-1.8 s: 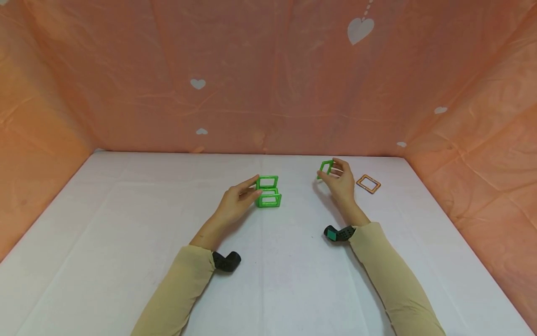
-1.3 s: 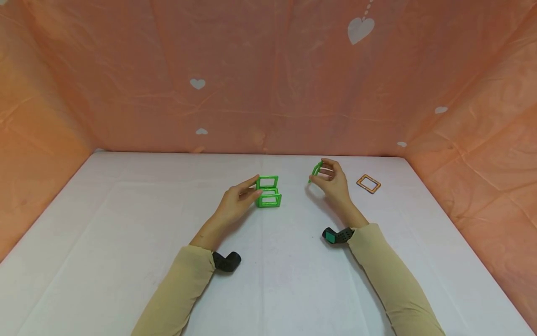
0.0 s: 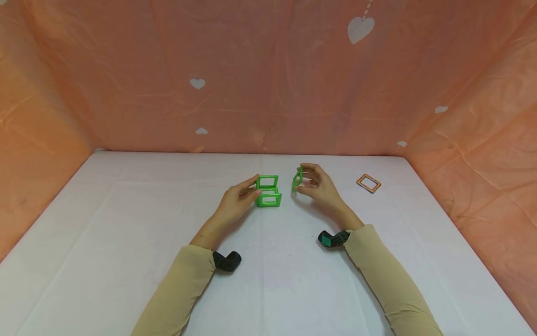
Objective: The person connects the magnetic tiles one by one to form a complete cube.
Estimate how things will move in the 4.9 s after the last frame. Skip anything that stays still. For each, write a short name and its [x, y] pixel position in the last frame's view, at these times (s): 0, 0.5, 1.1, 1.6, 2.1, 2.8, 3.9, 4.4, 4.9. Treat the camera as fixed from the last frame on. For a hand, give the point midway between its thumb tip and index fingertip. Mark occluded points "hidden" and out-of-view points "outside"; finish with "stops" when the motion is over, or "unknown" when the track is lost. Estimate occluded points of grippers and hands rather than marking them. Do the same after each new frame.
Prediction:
green square magnetic tile: [298, 180] [291, 184] [286, 188] [284, 190] stops
right hand: [296, 177] [290, 182] [283, 187] [280, 188] [277, 188] [283, 187] [308, 182] [319, 179] [332, 174]

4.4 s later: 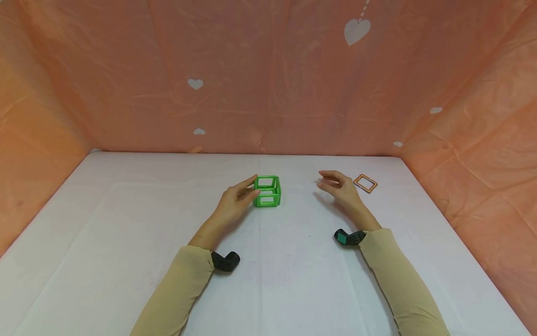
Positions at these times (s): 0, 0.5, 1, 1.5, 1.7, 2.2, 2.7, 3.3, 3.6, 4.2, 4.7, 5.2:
orange square magnetic tile: [365, 183] [365, 183] [365, 183] [365, 183] [365, 183] [363, 182] [356, 183] [339, 189] [339, 189] [334, 187] [326, 182] [316, 179]
right hand: [316, 179] [330, 174] [343, 173] [352, 174] [355, 175] [357, 180] [354, 181] [345, 179] [336, 181] [329, 183] [319, 179] [309, 176]

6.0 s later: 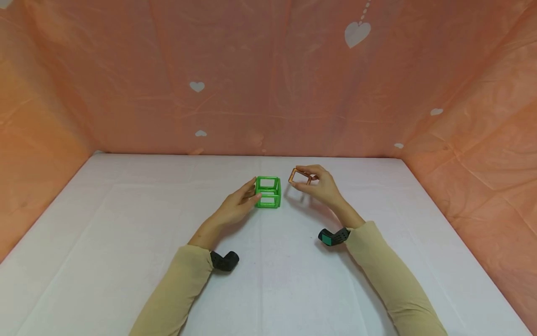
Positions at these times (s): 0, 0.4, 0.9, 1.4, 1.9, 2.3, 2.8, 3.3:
orange square magnetic tile: [300, 177] [294, 176] [286, 177] [278, 179] [273, 181] [271, 183] stops
right hand: [292, 176] [284, 176] [277, 177] [269, 180] [263, 181] [261, 183] [263, 185] [272, 185]

